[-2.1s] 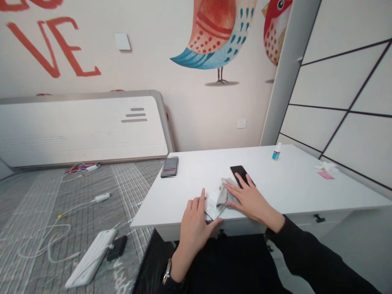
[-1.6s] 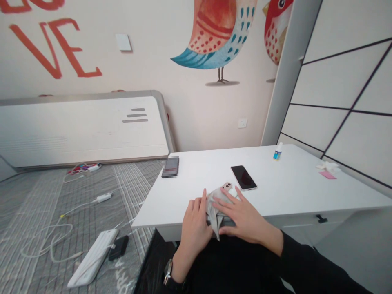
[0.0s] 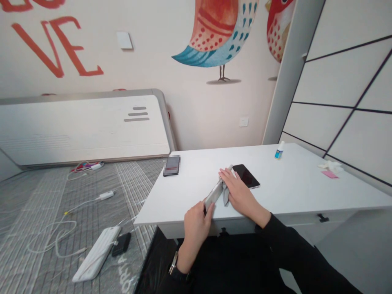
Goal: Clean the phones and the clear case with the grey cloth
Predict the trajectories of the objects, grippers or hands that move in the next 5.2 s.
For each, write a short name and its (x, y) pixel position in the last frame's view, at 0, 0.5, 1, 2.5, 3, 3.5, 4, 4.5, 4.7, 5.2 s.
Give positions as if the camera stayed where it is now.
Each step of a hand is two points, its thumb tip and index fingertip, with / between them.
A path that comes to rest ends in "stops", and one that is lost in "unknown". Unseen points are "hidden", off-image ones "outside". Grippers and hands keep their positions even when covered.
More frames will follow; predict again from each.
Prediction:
grey cleaning cloth: (227, 187) (217, 195) (210, 195) (209, 207) (218, 197) (213, 208) (220, 194) (218, 207) (216, 208) (219, 207)
left hand: (210, 204)/(208, 210) (208, 207)/(207, 209) (206, 210)/(207, 209) (204, 210)/(207, 210) (209, 206)/(210, 206) (204, 210)/(207, 208) (210, 205)/(210, 204) stops
right hand: (231, 198)/(215, 176) (224, 214)/(202, 193) (217, 217)/(197, 201) (198, 224)/(192, 201) (208, 185)/(212, 191) (196, 197)/(201, 202) (211, 181)/(215, 188) (204, 191)/(209, 197) (203, 191)/(207, 197) (205, 190)/(210, 194)

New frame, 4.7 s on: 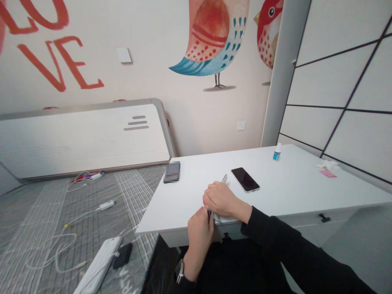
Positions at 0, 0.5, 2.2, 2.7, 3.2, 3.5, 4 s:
white smartphone: (217, 196) (218, 194) hidden (223, 203) (222, 205) (224, 200) (228, 192)
grey cleaning cloth: (217, 213) (220, 212) hidden (220, 185) (225, 183) (221, 194) (233, 190)

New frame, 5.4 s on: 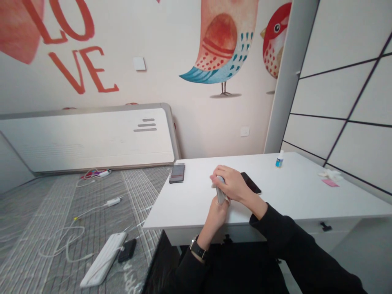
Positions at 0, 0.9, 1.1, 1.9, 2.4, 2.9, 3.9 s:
grey cleaning cloth: (220, 186) (223, 191) (220, 188) (217, 183) (221, 176) (219, 178) (215, 199)
left hand: (230, 196)/(232, 198) (234, 197)/(231, 192) (233, 197)/(231, 194) (230, 195)/(227, 194) (229, 195)/(228, 192) (224, 208)/(226, 182) (233, 199)/(227, 191)
right hand: (209, 178)/(214, 184) (216, 184)/(217, 186) (213, 184)/(215, 183) (207, 176)/(210, 177) (221, 163)/(223, 162) (221, 167)/(223, 167) (216, 218)/(205, 210)

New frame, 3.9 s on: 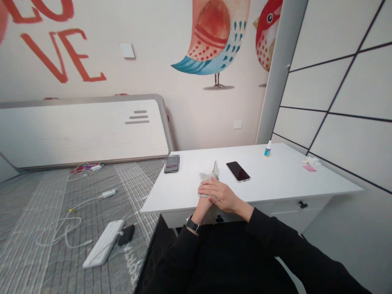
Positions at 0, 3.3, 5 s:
grey cleaning cloth: (206, 183) (209, 181) (220, 178)
right hand: (208, 198)/(198, 193) (208, 176)/(209, 179) (214, 170)/(216, 170)

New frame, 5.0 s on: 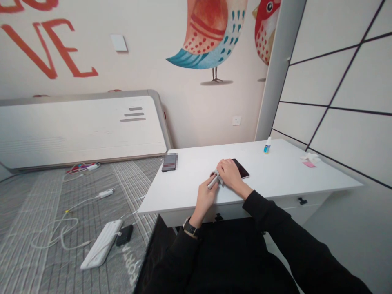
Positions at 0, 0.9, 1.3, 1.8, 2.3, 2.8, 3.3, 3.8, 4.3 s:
white smartphone: (215, 179) (217, 177) (216, 179) (215, 177) (211, 184) (211, 175) (197, 178) (201, 196) (214, 196)
grey cleaning cloth: (219, 176) (208, 182) (220, 174) (206, 182) (210, 175) (218, 174) (204, 196) (199, 180) (212, 166)
left hand: (220, 180)/(219, 177) (220, 179)/(218, 177) (219, 181)/(220, 175) (216, 177)/(215, 175) (209, 175)/(213, 173) (212, 177)/(211, 171) (191, 164)/(189, 161) (193, 165)/(205, 157) (211, 175)/(207, 161)
right hand: (213, 168)/(215, 168) (210, 180)/(202, 177) (213, 169)/(214, 165) (206, 182)/(197, 175) (213, 168)/(209, 169) (220, 164)/(218, 171) (200, 182)/(193, 180) (197, 206)/(189, 181) (215, 172)/(206, 159)

